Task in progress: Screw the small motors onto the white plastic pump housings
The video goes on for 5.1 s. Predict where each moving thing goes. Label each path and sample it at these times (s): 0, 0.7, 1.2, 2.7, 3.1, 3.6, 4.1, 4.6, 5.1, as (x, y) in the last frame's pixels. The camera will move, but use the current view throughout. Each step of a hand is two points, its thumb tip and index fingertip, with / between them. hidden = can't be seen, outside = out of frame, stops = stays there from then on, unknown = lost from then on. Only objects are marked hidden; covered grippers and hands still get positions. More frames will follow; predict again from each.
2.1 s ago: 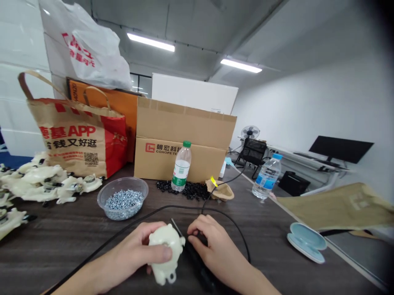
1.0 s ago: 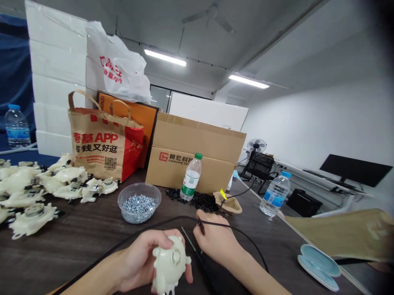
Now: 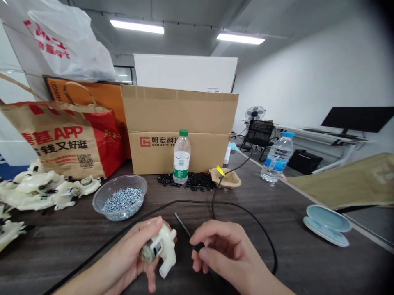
white plastic pump housing with motor: (160, 248) (170, 263) (160, 264) (164, 266) (165, 268) (165, 269) (151, 235) (157, 249) (159, 252)
small black plastic clip: (198, 246) (190, 252) (193, 250) (186, 254) (187, 258) (186, 258) (171, 217) (179, 232) (181, 236)
left hand: (166, 217)/(174, 232) (177, 261)/(178, 256) (170, 229)/(166, 247) outside/(178, 234) outside/(179, 237) outside/(182, 239) (171, 254)/(169, 210) (171, 273)/(177, 220) (175, 278)/(180, 224)
right hand: (196, 250)/(190, 242) (187, 252)/(185, 250) (187, 256)/(186, 251) (190, 255)/(182, 253) (188, 259)/(182, 258) (187, 261)/(182, 258) (204, 233)/(195, 230) (204, 228)/(198, 234) (196, 236)/(193, 243)

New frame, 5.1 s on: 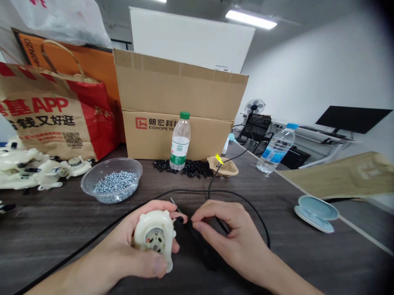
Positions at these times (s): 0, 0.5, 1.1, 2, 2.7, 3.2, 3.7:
white plastic pump housing with motor: (155, 237) (155, 239) (160, 246) (162, 252) (163, 263) (167, 255) (167, 257)
small black plastic clip: (179, 220) (179, 222) (182, 225) (182, 225) (186, 236) hidden hidden
small silver screw: hidden hidden (182, 236) (182, 234) (185, 246) hidden hidden
left hand: (173, 264)/(177, 209) (174, 266)/(178, 211) (174, 284)/(181, 221) (171, 281)/(179, 215) outside/(179, 207) outside/(185, 210) (179, 288)/(184, 214)
right hand: (195, 221)/(191, 228) (189, 228)/(192, 233) (184, 238)/(182, 247) (183, 236)/(184, 228) (183, 251)/(175, 247) (187, 247)/(175, 246) (187, 244)/(181, 240)

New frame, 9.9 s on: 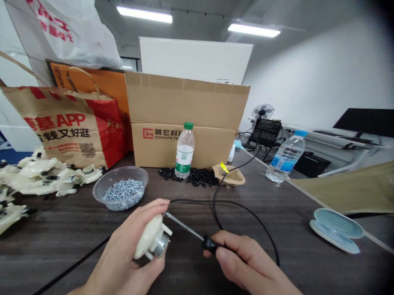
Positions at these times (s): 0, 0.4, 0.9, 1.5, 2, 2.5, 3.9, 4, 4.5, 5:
left hand: (154, 236)/(167, 207) (162, 235)/(168, 206) (164, 237)/(168, 208) (166, 239)/(170, 210) (165, 240)/(170, 211) (163, 239)/(169, 211) (167, 238)/(172, 211) (165, 239)/(172, 211) (167, 240)/(174, 213) (165, 243)/(170, 213)
right hand: (215, 244)/(206, 259) (226, 247)/(210, 235) (221, 246)/(216, 238) (225, 247)/(215, 235) (223, 249)/(217, 233) (226, 249)/(215, 236) (217, 253)/(212, 242) (222, 255)/(210, 246) (217, 248)/(215, 245) (219, 246)/(218, 247)

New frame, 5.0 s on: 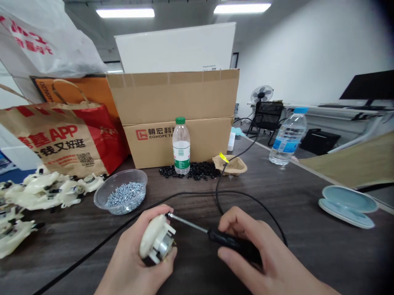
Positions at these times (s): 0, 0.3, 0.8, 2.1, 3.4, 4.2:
white plastic pump housing with motor: (158, 239) (158, 242) (155, 241) (160, 243) (161, 255) (169, 254)
black-handled screwdriver: (215, 236) (214, 235) (213, 233) (224, 236) (193, 261) (193, 261)
small black plastic clip: (168, 216) (167, 219) (165, 217) (169, 219) (184, 241) (192, 242)
left hand: (167, 241)/(169, 211) (163, 243)/(169, 213) (166, 240)/(169, 211) (169, 243)/(172, 213) (161, 218)/(178, 254) (167, 220)/(179, 265)
right hand: (221, 237)/(221, 238) (233, 246)/(214, 236) (230, 246)/(213, 233) (230, 246)/(218, 260) (184, 245)/(187, 257) (191, 247)/(188, 243)

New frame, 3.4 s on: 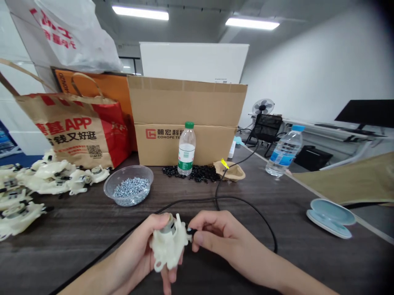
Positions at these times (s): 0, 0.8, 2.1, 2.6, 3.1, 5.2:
white plastic pump housing with motor: (170, 243) (175, 242) (182, 268) (186, 268) (181, 266) (155, 231)
black-handled screwdriver: (200, 238) (200, 238) (226, 239) (216, 233) (209, 235) hidden
small black plastic clip: (190, 232) (196, 234) (198, 249) (200, 252) (195, 254) (160, 205)
left hand: (171, 210)/(184, 243) (175, 214)/(184, 252) (188, 294)/(189, 253) (196, 289)/(196, 254) (184, 256)/(197, 258) (175, 225)/(170, 216)
right hand: (191, 235)/(192, 245) (195, 239)/(192, 235) (213, 241)/(223, 251) (201, 254)/(193, 252) (198, 254)/(195, 255) unknown

